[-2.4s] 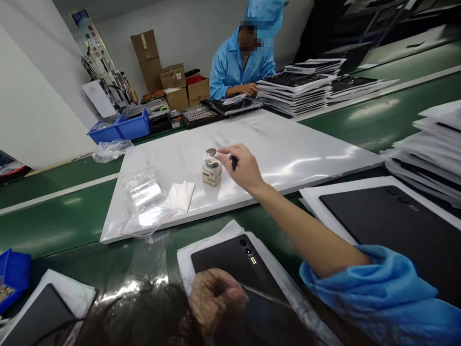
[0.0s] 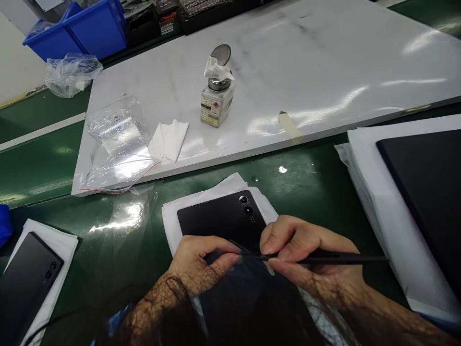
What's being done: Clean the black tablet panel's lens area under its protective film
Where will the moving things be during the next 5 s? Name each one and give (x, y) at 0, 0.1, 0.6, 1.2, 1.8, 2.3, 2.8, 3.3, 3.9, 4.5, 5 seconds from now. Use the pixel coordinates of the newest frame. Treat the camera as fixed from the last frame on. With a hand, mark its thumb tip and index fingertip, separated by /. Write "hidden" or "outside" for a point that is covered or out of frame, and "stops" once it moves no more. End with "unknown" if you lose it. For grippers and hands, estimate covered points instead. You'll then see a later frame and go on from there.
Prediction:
black tweezers: (317, 259) (313, 227) (294, 197) (292, 197) (329, 213) (320, 244) (319, 248) (303, 210) (302, 207) (311, 204) (282, 228)
clear plastic film sheet: (249, 286) (255, 283) (258, 279) (257, 278) (255, 280) (254, 283) (254, 284) (256, 282) stops
left hand: (236, 255)/(243, 252) (237, 255)/(242, 251) (242, 256)/(252, 250) (239, 257)/(249, 254) (240, 256)/(248, 249) (235, 258)/(242, 254) (234, 258)/(241, 255) (237, 254)/(247, 251) (240, 254)/(245, 254) (238, 254)/(244, 251) (236, 257)/(246, 255)
right hand: (261, 252)/(281, 263) (267, 221)/(285, 230) (264, 192)/(277, 200) (266, 191)/(279, 200) (292, 210)/(301, 210) (266, 244)/(283, 255) (264, 249)/(281, 260) (273, 207)/(287, 213) (264, 202)/(280, 210) (283, 196)/(283, 200) (257, 209)/(239, 211)

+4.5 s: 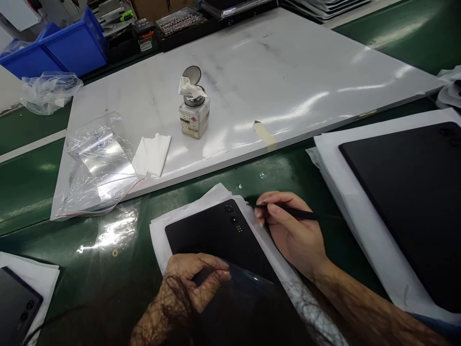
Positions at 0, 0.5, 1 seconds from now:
black tweezers: (288, 210) (266, 235) (270, 226)
right hand: (263, 204)/(263, 208) (242, 216)/(225, 220) (252, 212)/(230, 208)

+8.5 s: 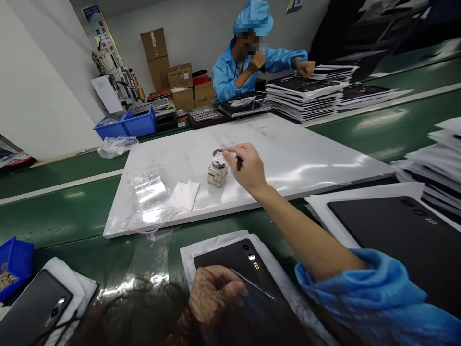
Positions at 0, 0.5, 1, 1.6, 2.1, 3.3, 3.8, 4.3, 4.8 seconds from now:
black tweezers: (238, 161) (292, 255) (287, 260) (291, 263) (290, 264) (281, 246) (281, 246) (292, 252) (291, 263)
right hand: (222, 149)/(222, 157) (265, 260)/(271, 262) (261, 271)/(269, 270) (265, 271)/(275, 274) (264, 273)/(273, 275) (258, 240)/(270, 250) (257, 241)/(268, 249) (274, 254)/(282, 257) (272, 280)/(280, 277)

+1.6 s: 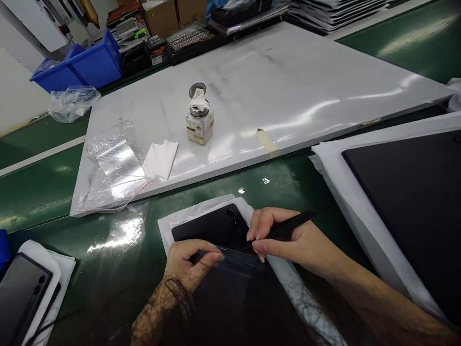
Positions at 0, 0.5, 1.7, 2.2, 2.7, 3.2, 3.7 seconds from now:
black tweezers: (281, 230) (280, 231) (272, 210) (271, 210) (283, 217) (281, 227) (282, 218)
right hand: (247, 242)/(259, 240) (246, 243)/(257, 241) (243, 206)/(257, 213) (242, 207)/(255, 212) (261, 221)/(270, 221) (256, 247)/(265, 242) (259, 220)/(273, 224)

